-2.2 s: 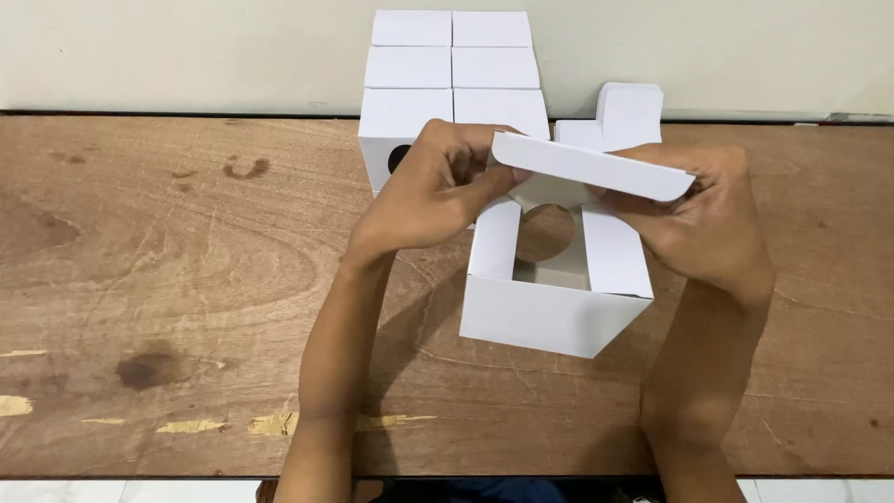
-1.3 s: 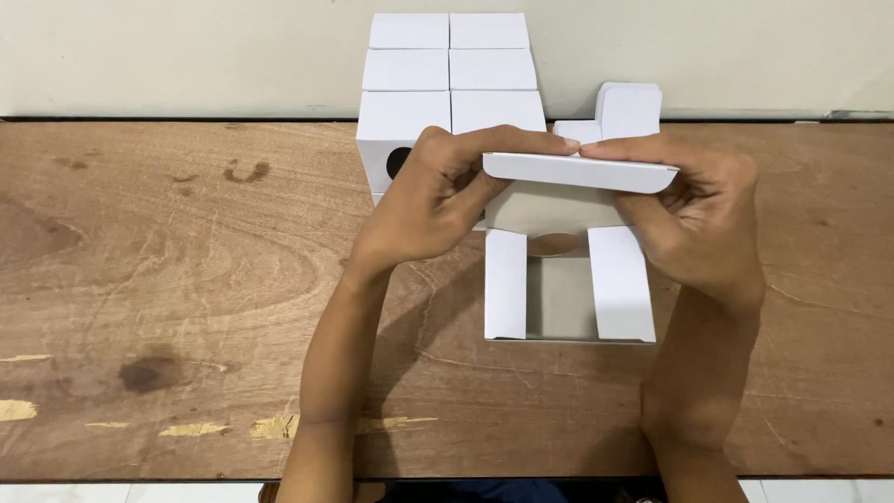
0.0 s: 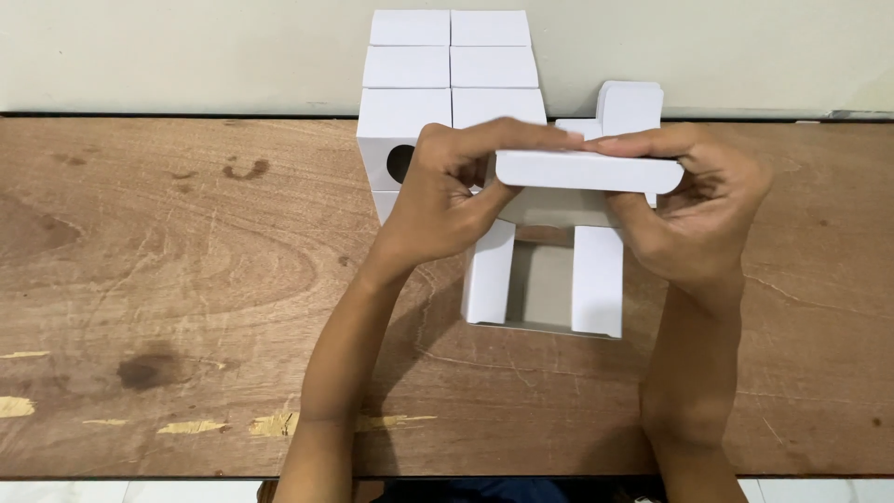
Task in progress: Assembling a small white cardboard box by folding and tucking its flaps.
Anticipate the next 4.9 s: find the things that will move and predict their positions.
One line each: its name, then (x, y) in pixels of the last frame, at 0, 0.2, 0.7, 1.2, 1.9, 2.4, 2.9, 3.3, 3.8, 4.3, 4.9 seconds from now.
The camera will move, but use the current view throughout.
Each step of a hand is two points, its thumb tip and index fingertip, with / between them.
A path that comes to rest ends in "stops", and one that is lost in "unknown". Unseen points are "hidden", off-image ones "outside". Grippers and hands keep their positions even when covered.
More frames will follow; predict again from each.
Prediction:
white cardboard box with oval window: (556, 249) (565, 240) (580, 218) (538, 209) (570, 225) (559, 158) (557, 145) (560, 142) (559, 135) (566, 127) (548, 111)
left hand: (531, 165)/(572, 138) (514, 147)/(556, 127) (522, 154)/(555, 108) (517, 122)/(544, 109) (510, 307)/(547, 84) (552, 216)/(539, 51) (556, 222)/(530, 45) (560, 223)/(533, 52) (563, 218)/(527, 50) (572, 210)/(526, 36) (564, 191)/(495, 28)
right hand: (598, 164)/(607, 145) (594, 167)/(629, 98) (616, 172)/(636, 133) (635, 211)/(713, 72) (702, 118)/(747, 81) (628, 175)/(649, 161) (652, 185)/(662, 166) (646, 193)/(658, 180) (626, 190)/(637, 186) (632, 175)/(633, 167) (651, 194)/(689, 165)

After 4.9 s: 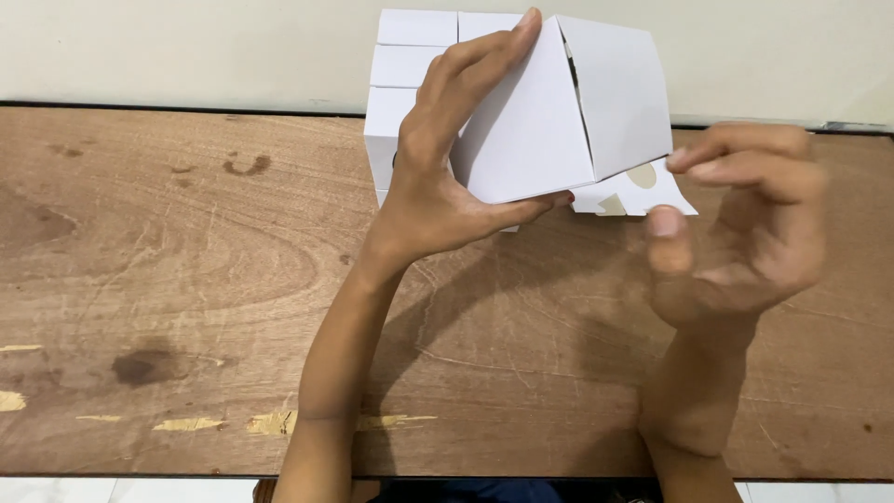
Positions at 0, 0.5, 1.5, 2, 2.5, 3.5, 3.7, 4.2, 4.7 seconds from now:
white cardboard box with oval window: (566, 115) (582, 113) (611, 124) (608, 82) (418, 229) (400, 237) stops
left hand: (576, 194)/(518, 30) (581, 199)/(529, 22) (529, 176)/(546, 87) (499, 103)/(511, 36) (394, 253)/(381, 200) (378, 257)/(369, 223) stops
right hand: (666, 199)/(705, 172) (666, 188)/(709, 122) (643, 154)/(695, 36) (650, 119)/(683, 35) (455, 260)/(480, 197) (435, 268)/(454, 222) stops

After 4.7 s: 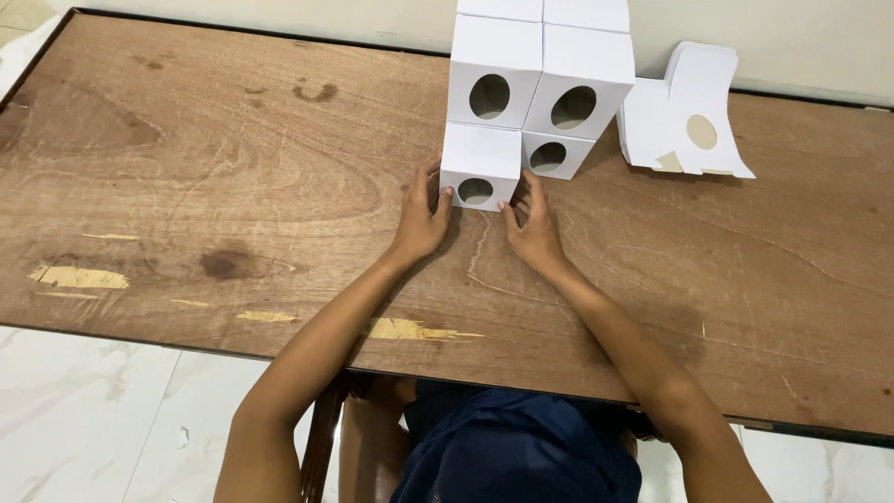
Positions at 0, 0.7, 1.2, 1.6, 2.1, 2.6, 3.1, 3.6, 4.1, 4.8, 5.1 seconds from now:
white cardboard box blank with oval window: (686, 122) (686, 122) (686, 122) (686, 122) (686, 122) (686, 122) (724, 92) (770, 115) (785, 84) outside (839, 3)
left hand: (451, 187)/(444, 155) (454, 185)/(446, 157) (471, 195)/(482, 186) (625, 190)/(634, 184) (652, 170)/(657, 131) (622, 172)/(640, 150) (661, 154)/(660, 130) (679, 144)/(657, 117) (692, 124)/(677, 97) (736, 137)/outside (667, 210)/(747, 23)
right hand: (501, 205)/(520, 169) (501, 204)/(517, 172) (528, 212)/(531, 191) (622, 184)/(613, 167) (687, 162)/(690, 124) (682, 174)/(669, 146) (704, 158)/(699, 152) (762, 160)/(757, 164) (715, 184)/(727, 173) (675, 153)/outside (662, 184)/(759, 28)

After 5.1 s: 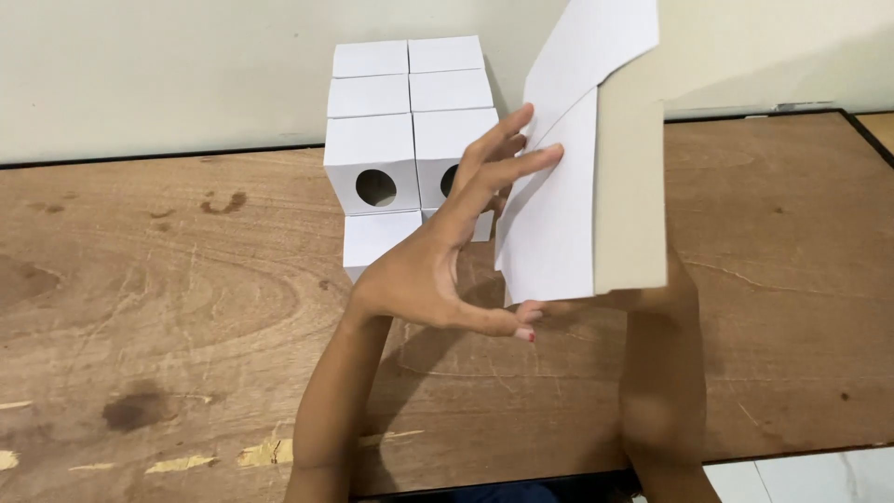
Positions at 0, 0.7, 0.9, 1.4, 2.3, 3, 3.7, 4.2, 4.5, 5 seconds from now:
white cardboard box blank with oval window: (584, 175) (581, 197) (577, 187) (533, 159) (528, 178) (539, 164) (521, 154) (524, 123) (526, 110) (542, 93)
left hand: (539, 330)/(550, 156) (529, 271)/(496, 85) (506, 237)/(492, 76) (465, 167)/(492, 139) (395, 105)/(397, 157) (410, 124)/(418, 168) (384, 122)/(376, 182) (383, 117)/(375, 172) (390, 120)/(387, 177) (403, 129)/(394, 176)
right hand: (538, 292)/(584, 138) (576, 259)/(589, 117) (588, 253)/(596, 108) (547, 171)/(583, 135) (668, 105)/(660, 159) (707, 104)/(681, 149) (676, 119)/(671, 180) (674, 122)/(666, 191) (691, 113)/(678, 182) (718, 125)/(697, 186)

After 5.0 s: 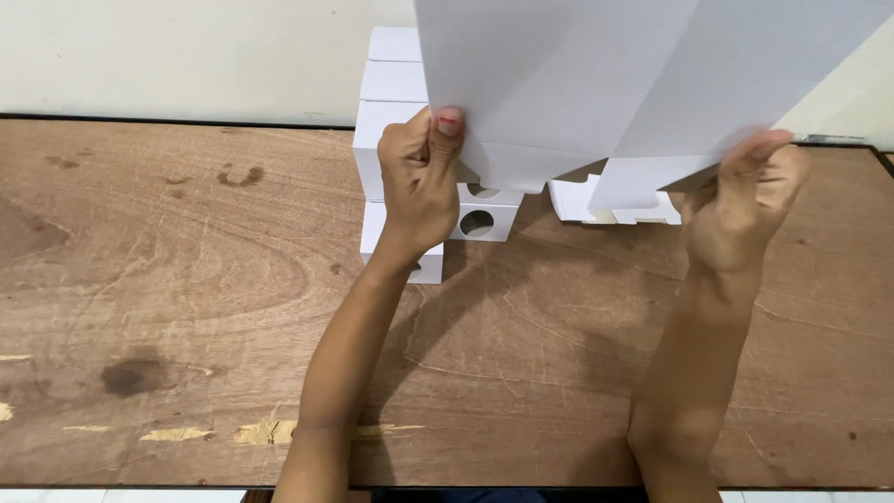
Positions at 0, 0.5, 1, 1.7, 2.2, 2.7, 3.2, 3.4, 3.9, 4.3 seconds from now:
white cardboard box blank with oval window: (622, 81) (628, 78) (598, 115) (583, 190) (601, 172) (560, 139) (551, 125) (524, 119) (587, 119) (665, 102)
left hand: (447, 115)/(430, 164) (420, 116)/(419, 168) (419, 100)/(417, 155) (425, 106)/(464, 146) (456, 100)/(439, 153) (398, 76)/(410, 130) (509, 129)/(449, 61) (490, 105)/(458, 71) (505, 145)/(479, 60) (579, 227)/(563, 74)
right hand: (779, 132)/(743, 195) (761, 144)/(709, 198) (761, 138)/(735, 209) (753, 124)/(729, 204) (795, 111)/(764, 197) (720, 163)/(660, 143) (609, 189)/(633, 70) (591, 250)/(599, 109) (585, 200)/(642, 102) (710, 158)/(804, 92)

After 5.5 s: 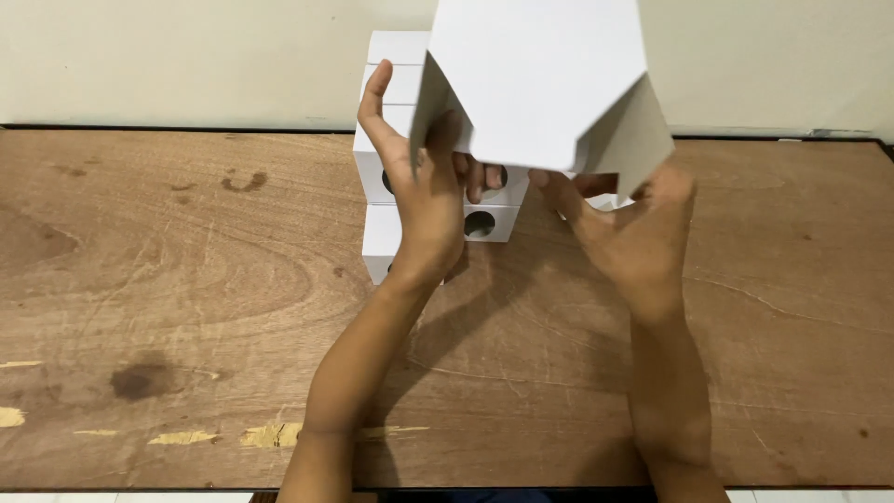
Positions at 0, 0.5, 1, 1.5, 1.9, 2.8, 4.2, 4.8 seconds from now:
white cardboard box blank with oval window: (542, 84) (618, 81) (580, 174) (570, 196) (564, 197) (555, 220) (564, 204) (559, 202)
left hand: (449, 110)/(392, 69) (514, 128)/(453, 74) (560, 160)/(559, 165) (561, 174)/(559, 185) (551, 171)/(528, 191) (533, 178)/(512, 208) (535, 213)/(517, 77) (560, 228)/(526, 74)
right hand: (552, 178)/(596, 125) (596, 130)/(589, 136) (612, 155)/(606, 161) (575, 171)/(586, 193) (559, 182)/(566, 190) (599, 182)/(606, 191) (649, 213)/(675, 197) (618, 189)/(651, 195)

